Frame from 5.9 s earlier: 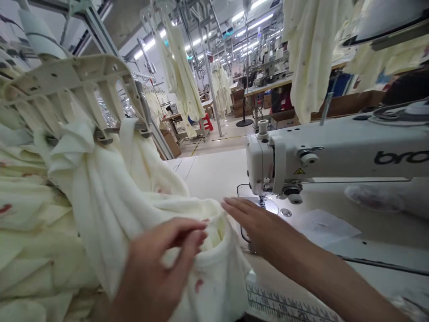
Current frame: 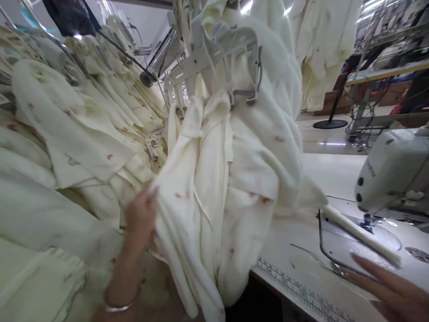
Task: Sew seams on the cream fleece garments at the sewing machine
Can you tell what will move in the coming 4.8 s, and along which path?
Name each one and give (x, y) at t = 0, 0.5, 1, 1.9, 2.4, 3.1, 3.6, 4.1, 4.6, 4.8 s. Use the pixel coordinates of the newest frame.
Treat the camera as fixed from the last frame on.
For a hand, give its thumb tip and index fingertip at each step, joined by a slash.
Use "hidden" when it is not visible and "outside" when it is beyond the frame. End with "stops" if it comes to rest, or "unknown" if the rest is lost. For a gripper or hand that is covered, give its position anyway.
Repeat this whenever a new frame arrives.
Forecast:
cream fleece garment: hidden (128, 196) (252, 231) (252, 239) (238, 208) (268, 215) (266, 218) (279, 211) (268, 215) (280, 209)

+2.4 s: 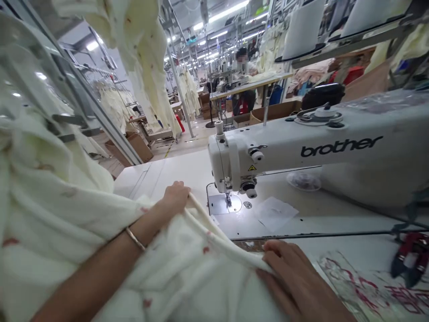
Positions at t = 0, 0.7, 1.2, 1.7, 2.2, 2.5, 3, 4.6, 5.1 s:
cream fleece garment: (134, 255) (165, 243) (164, 247) (167, 238) (165, 242) (169, 234) (168, 232) (169, 219) (166, 223)
left hand: (186, 191)/(189, 195) (218, 239)/(211, 240) (241, 261)/(235, 250) (237, 256)/(236, 250) (239, 259)/(236, 251) (240, 253)/(238, 244) (244, 249)/(242, 250) (224, 203)/(217, 202) (222, 199)/(220, 200)
right hand: (265, 267)/(263, 266) (266, 264)/(262, 266) (254, 254)/(255, 258) (262, 254)/(261, 257) (260, 255)/(258, 258) (262, 257)/(261, 257) (258, 253)/(253, 242) unknown

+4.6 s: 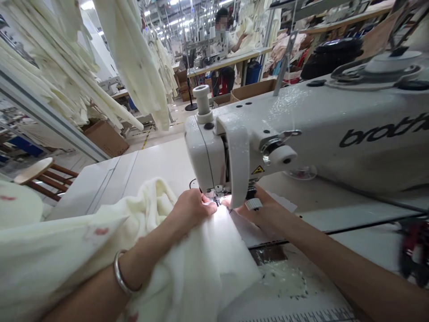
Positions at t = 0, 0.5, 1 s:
left hand: (212, 207)/(203, 207) (209, 202)/(207, 204) (210, 201)/(210, 201)

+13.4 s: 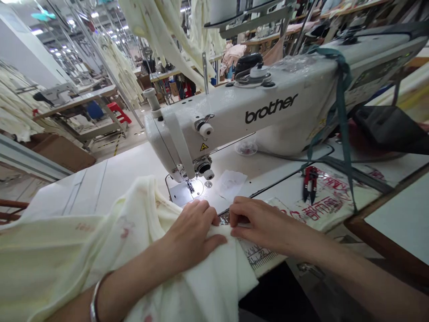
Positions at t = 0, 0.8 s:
left hand: (224, 238)/(217, 230) (224, 231)/(222, 237)
right hand: (237, 230)/(239, 232) (235, 229)/(232, 223)

